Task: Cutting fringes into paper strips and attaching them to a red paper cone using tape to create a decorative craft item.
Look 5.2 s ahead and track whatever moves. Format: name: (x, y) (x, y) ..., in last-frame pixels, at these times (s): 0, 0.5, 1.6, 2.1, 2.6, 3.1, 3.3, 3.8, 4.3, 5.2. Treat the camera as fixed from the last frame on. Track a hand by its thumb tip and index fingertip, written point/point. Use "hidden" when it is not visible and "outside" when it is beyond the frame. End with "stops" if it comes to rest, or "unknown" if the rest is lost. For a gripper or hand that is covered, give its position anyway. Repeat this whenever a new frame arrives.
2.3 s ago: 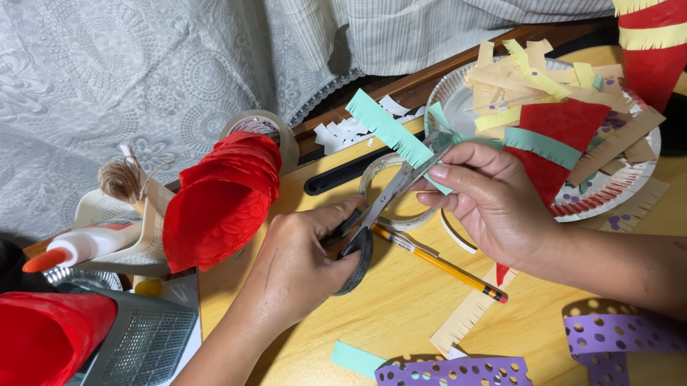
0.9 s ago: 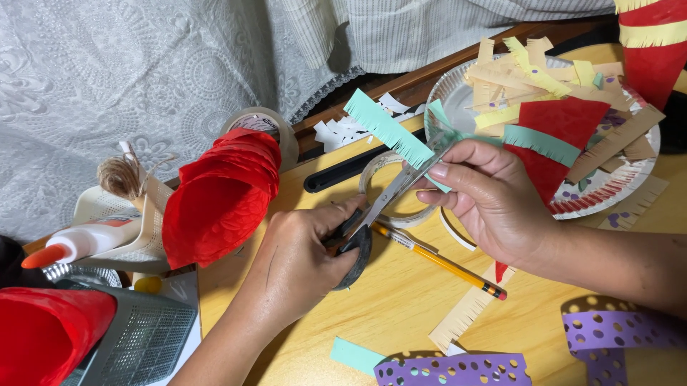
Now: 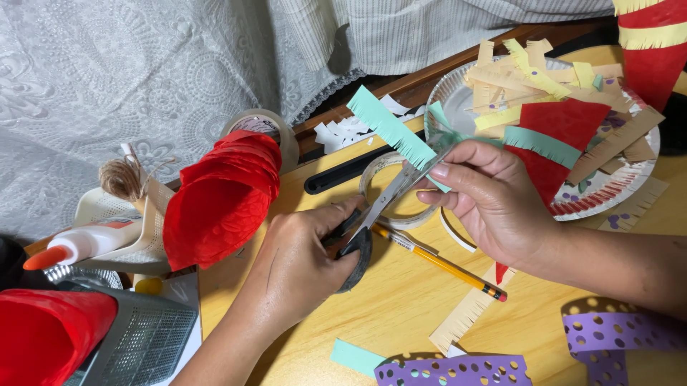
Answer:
left hand: (348, 251)/(367, 204) (348, 252)/(372, 218) (350, 251)/(364, 205) (350, 250)/(368, 208) (350, 253)/(369, 213) (346, 254)/(365, 225) (346, 255)/(370, 219) (347, 252)/(368, 215) (345, 254)/(365, 216) (350, 251)/(371, 215)

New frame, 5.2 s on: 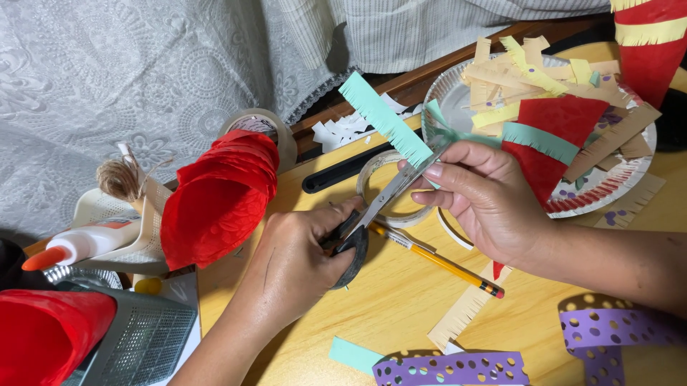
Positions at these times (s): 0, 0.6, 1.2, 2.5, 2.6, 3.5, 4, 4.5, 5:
black-handled scissors: (375, 208) (373, 207) (374, 207) (374, 208) (373, 209) (374, 210) (373, 206) (376, 201) (357, 211)
mint green fringed paper strip: (389, 124) (385, 120) (383, 126) (383, 126) (382, 124) (385, 122) (381, 120) (413, 64) (417, 85)
left hand: (349, 247)/(370, 211) (350, 249)/(367, 210) (349, 247)/(369, 216) (346, 250)/(369, 212) (345, 250)/(371, 214) (347, 251)/(370, 212) (347, 250)/(365, 211) (354, 247)/(369, 208) (322, 261)/(331, 257)
right hand: (431, 173)/(431, 172) (431, 174)/(433, 169) (431, 174)/(432, 171) (428, 176)/(430, 174) (429, 176)/(431, 174) (430, 176)/(432, 175) (432, 172)/(435, 167) (461, 122)/(455, 121) (444, 142)/(426, 117)

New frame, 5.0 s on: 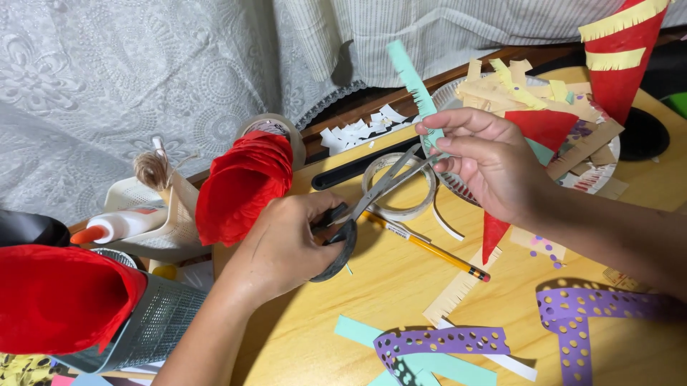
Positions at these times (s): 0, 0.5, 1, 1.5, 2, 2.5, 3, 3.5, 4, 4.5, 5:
black-handled scissors: (366, 200) (360, 210) stops
mint green fringed paper strip: (420, 96) (397, 130) (389, 144) (386, 143) (387, 143) (390, 142) stops
left hand: (335, 243)/(342, 240) (332, 246)/(351, 227) (335, 248)/(358, 218) (337, 248)/(362, 220) (342, 244)/(363, 225) (339, 248)/(358, 217) (341, 245)/(361, 223) (336, 248)/(358, 213) stops
right hand: (442, 145)/(427, 124) (423, 181)/(409, 157) (416, 198)/(404, 172) stops

